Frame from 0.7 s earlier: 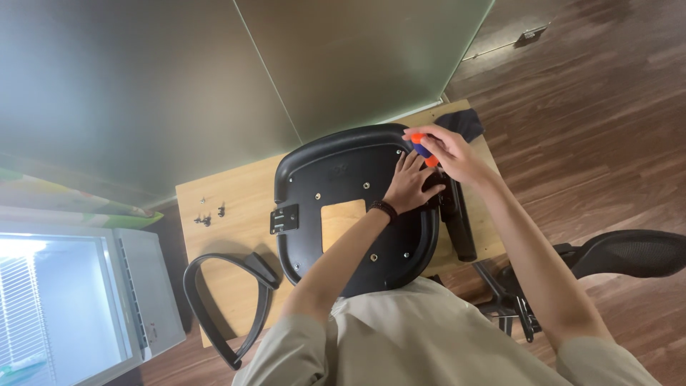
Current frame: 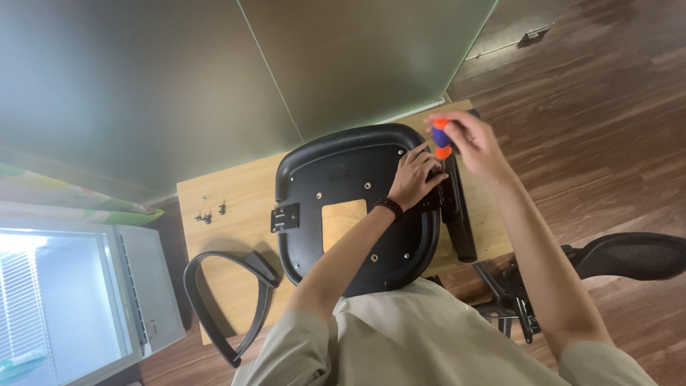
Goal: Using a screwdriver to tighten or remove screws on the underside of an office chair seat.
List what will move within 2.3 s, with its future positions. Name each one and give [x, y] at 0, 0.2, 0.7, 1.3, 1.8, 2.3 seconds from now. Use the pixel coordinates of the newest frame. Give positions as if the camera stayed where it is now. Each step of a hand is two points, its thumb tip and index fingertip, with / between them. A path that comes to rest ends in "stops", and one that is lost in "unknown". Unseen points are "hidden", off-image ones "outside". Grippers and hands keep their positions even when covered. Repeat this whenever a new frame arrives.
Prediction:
orange and blue screwdriver: [442, 142] [466, 123] [396, 163] [378, 175] [417, 157] [480, 147]
left hand: [444, 180]/[436, 172] [432, 176]/[426, 169] [246, 215]/[241, 211] [236, 227]/[230, 227] [235, 211]/[230, 210] [435, 180]/[438, 167]
right hand: [445, 124]/[431, 118] [479, 101]/[467, 90] [394, 134]/[382, 131] [372, 146]/[362, 146] [415, 138]/[411, 126] [472, 147]/[480, 134]

